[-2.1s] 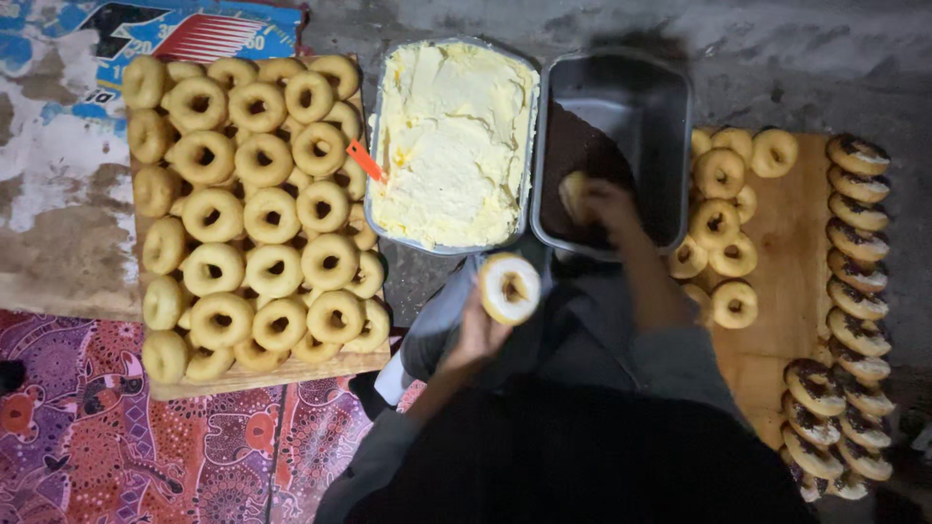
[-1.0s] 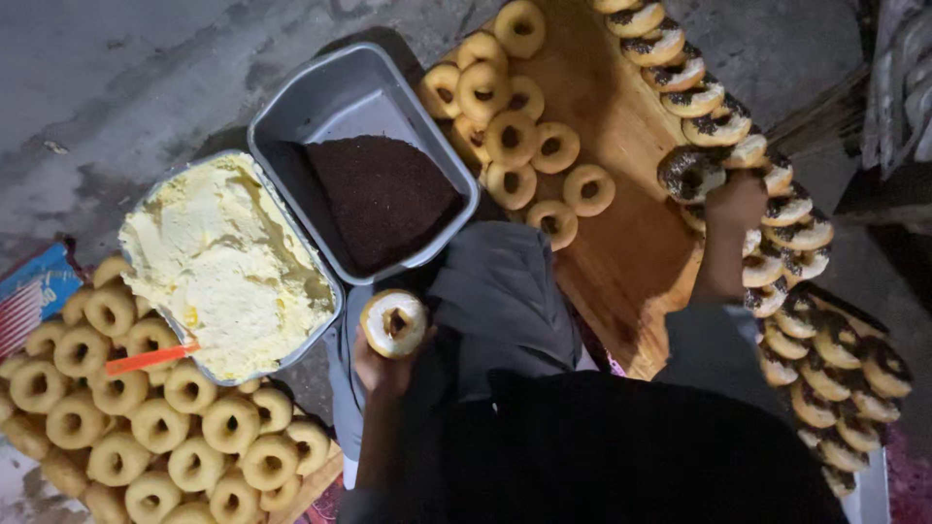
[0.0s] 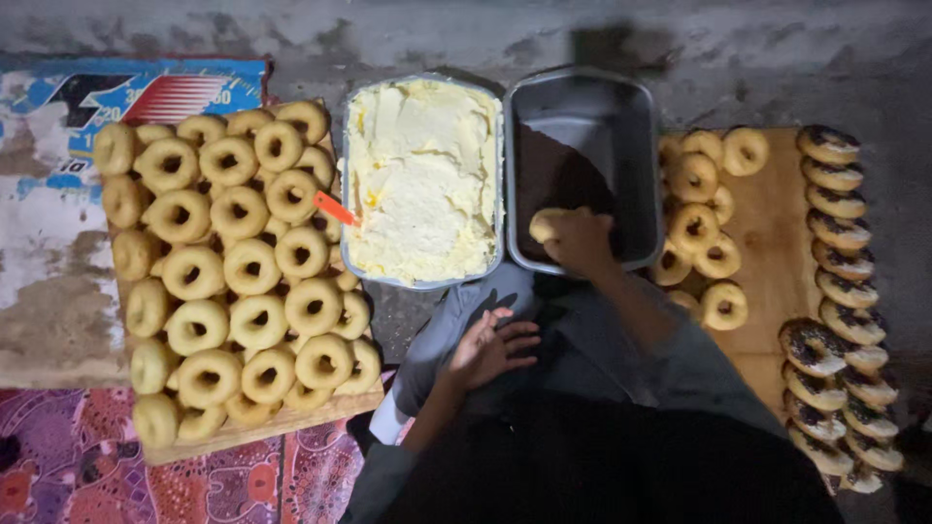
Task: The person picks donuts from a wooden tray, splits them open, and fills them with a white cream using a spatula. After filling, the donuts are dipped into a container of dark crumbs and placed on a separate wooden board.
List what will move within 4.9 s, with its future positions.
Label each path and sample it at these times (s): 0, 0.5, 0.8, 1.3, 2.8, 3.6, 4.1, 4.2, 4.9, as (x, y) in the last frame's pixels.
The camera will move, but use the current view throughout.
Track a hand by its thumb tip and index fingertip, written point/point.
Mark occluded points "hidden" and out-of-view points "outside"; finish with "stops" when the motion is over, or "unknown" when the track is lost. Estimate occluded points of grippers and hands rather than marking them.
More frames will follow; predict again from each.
ring donut: (550, 226) (740, 329) (804, 313) stops
ring donut: (693, 227) (693, 227) (693, 227) (693, 227) (610, 264) (422, 267) (405, 254) (396, 282) (397, 299)
ring donut: (693, 178) (693, 178) (693, 178) (693, 178) (601, 239) (401, 316) (397, 291) (391, 302) (392, 308)
left hand: (483, 312)/(508, 312) (425, 295)/(458, 297) (409, 287)/(448, 292) (411, 285)/(447, 291) (463, 295)/(501, 292) (379, 305)/(413, 278) (371, 291)/(399, 265) (372, 291)/(401, 265) (371, 299)/(402, 273)
right hand: (553, 229)/(553, 213) (726, 342)/(734, 328) (787, 316)/(797, 317) (749, 357)/(792, 337) (601, 253)/(620, 232) (442, 290)/(425, 263) (436, 275)/(415, 259) (437, 272)/(411, 255) (437, 299)/(416, 283)

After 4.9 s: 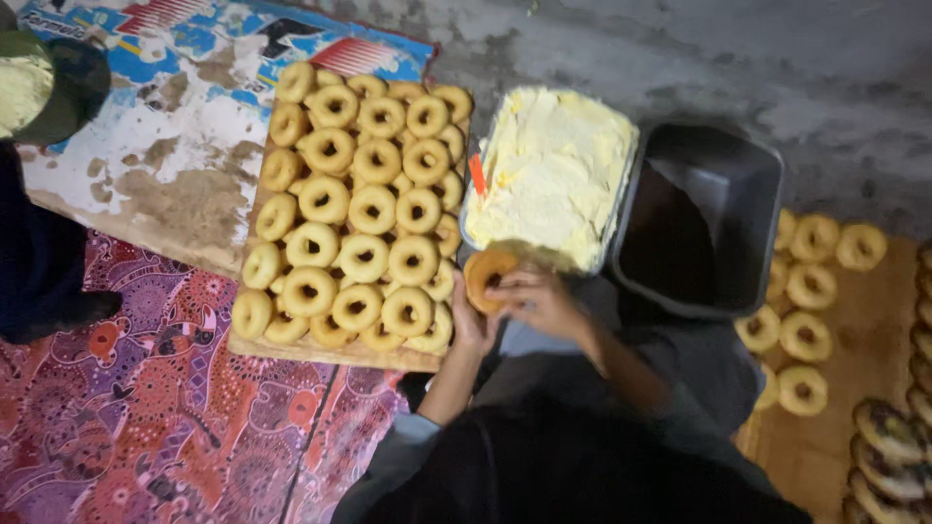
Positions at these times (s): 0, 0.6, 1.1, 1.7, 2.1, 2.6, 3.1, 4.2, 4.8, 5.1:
ring donut: (495, 277) (527, 301) (551, 315) (582, 297) (638, 262) (810, 352) (873, 395) (892, 408) stops
ring donut: (481, 287) (502, 302) (526, 303) (526, 295) (536, 300) (528, 300) (545, 303) (658, 267) (885, 381) (869, 372)
left hand: (454, 277)/(487, 264) (478, 280)/(515, 276) (513, 303)/(524, 288) (498, 286)/(527, 277) (498, 290)/(525, 283) (489, 289)/(517, 280) (506, 288)/(533, 285) (516, 309)/(539, 315) (474, 285)/(500, 294) (468, 289)/(493, 297)
right hand: (518, 295)/(506, 273) (538, 336)/(523, 318) (561, 330)/(553, 303) (573, 330)/(571, 288) (620, 276)/(620, 256) (824, 375)/(810, 364) (901, 434)/(909, 437) (659, 281)/(654, 269) (881, 393)/(887, 394) (873, 389)/(873, 393)

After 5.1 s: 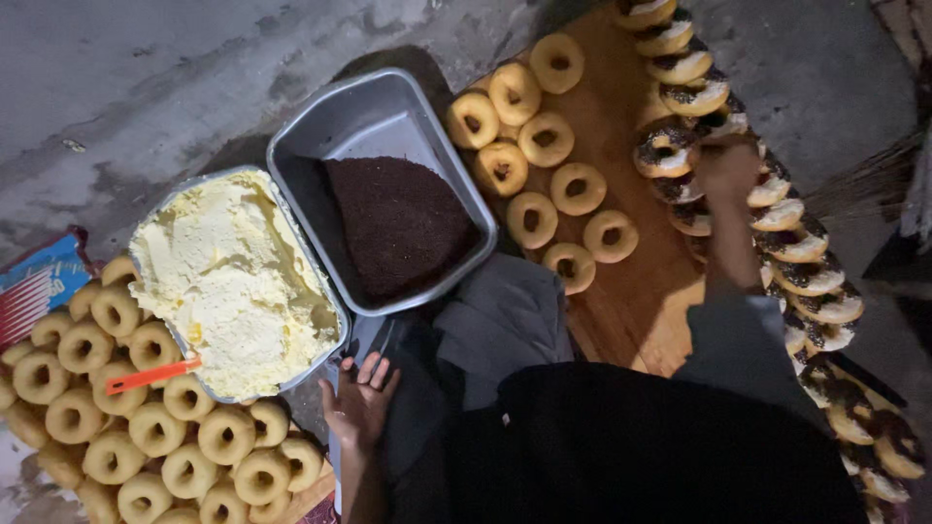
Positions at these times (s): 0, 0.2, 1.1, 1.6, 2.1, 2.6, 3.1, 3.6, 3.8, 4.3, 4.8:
ring donut: (556, 63) (556, 63) (556, 63) (556, 63) (520, 90) (417, 297) (325, 406) (248, 330) (240, 336) (235, 342) (252, 344)
ring donut: (514, 92) (514, 92) (514, 92) (514, 92) (450, 204) (392, 307) (333, 369) (307, 402) (313, 397) (311, 387) (310, 384)
left hand: (319, 379)/(347, 361) (315, 379)/(344, 361) (320, 378)/(349, 359) (327, 386)/(352, 364) (357, 370)/(376, 350) (401, 314)/(405, 302) (353, 356)/(365, 328) (301, 394)/(313, 362) (302, 396)/(319, 361) (302, 378)/(317, 343) (299, 383)/(316, 343)
right hand: (697, 140)/(701, 141) (661, 198)/(707, 141) (643, 187)/(704, 130) (599, 118)/(640, 72) (534, 86)/(553, 53) (443, 257)/(438, 242) (391, 347)/(377, 324) (324, 299)/(299, 290) (304, 295)/(277, 294) (320, 324)/(294, 320) (323, 318)/(292, 312)

